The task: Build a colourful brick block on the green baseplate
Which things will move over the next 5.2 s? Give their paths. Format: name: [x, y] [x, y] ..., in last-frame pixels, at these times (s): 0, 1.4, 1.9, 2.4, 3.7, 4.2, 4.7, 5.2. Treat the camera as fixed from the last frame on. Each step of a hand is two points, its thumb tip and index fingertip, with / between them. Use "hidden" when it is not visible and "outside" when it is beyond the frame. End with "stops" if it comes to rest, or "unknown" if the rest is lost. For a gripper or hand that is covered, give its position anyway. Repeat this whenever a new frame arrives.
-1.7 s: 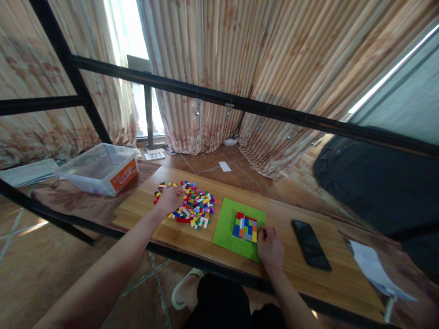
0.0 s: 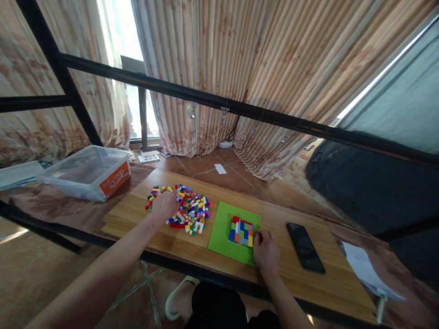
long light blue brick: hidden [184, 218] [190, 221] hidden [224, 219] [230, 225] [250, 219] [242, 222]
left hand: [176, 201]/[174, 202] [183, 230]/[179, 224] [189, 229]/[189, 222] [198, 197]/[194, 202] [223, 222]/[228, 209] [233, 229]/[239, 211] [230, 223]/[233, 210] [234, 231]/[236, 215]
right hand: [259, 234]/[255, 234] [257, 233]/[253, 232] [257, 233]/[252, 231] [257, 232]/[252, 234] [243, 220]/[239, 216] [235, 226]/[229, 226] [257, 222]/[254, 223] [244, 226]/[242, 221]

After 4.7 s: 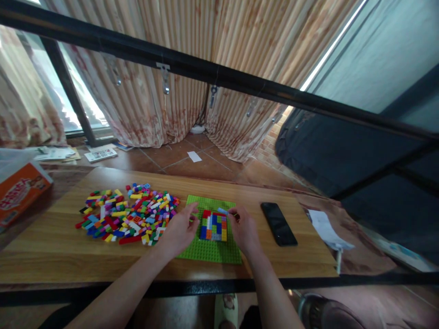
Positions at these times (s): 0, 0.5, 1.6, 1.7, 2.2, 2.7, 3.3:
long light blue brick: [223, 211] [214, 217] [212, 218] [211, 219] [213, 221] hidden hidden
left hand: [200, 222]/[201, 206] [205, 230]/[207, 210] [200, 230]/[207, 211] [199, 233]/[210, 212] [200, 238]/[214, 219] [201, 235]/[214, 218] [202, 245]/[213, 220]
right hand: [230, 214]/[227, 215] [216, 221]/[214, 215] [210, 227]/[212, 212] [210, 227]/[211, 212] [210, 228]/[211, 213] [211, 227]/[211, 211] [206, 245]/[210, 211]

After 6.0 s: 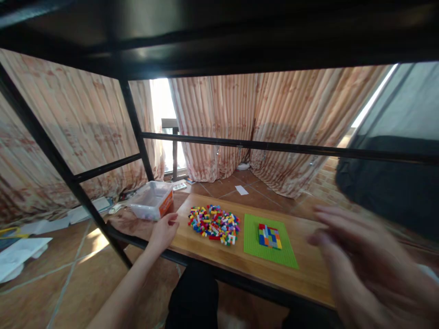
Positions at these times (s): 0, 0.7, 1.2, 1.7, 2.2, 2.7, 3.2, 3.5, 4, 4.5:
small light blue brick: hidden hidden hidden [201, 217] [262, 226] [266, 227] [249, 232] [239, 232] [239, 232] hidden
left hand: [177, 222]/[179, 216] [194, 229]/[197, 223] [196, 228]/[197, 226] [208, 219]/[206, 218] [260, 222]/[261, 222] [268, 227]/[267, 227] unknown

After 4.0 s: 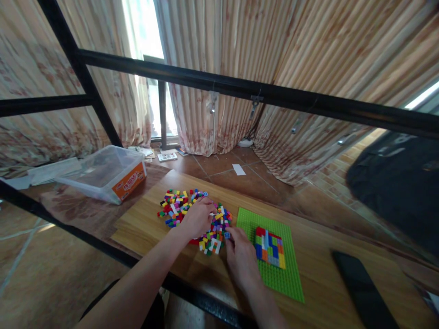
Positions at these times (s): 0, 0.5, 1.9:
left hand: [209, 215]/[216, 217] [214, 212]/[221, 208] [219, 212]/[223, 212]
right hand: [231, 240]/[222, 231] [231, 242]/[223, 236] [240, 246]/[232, 237]

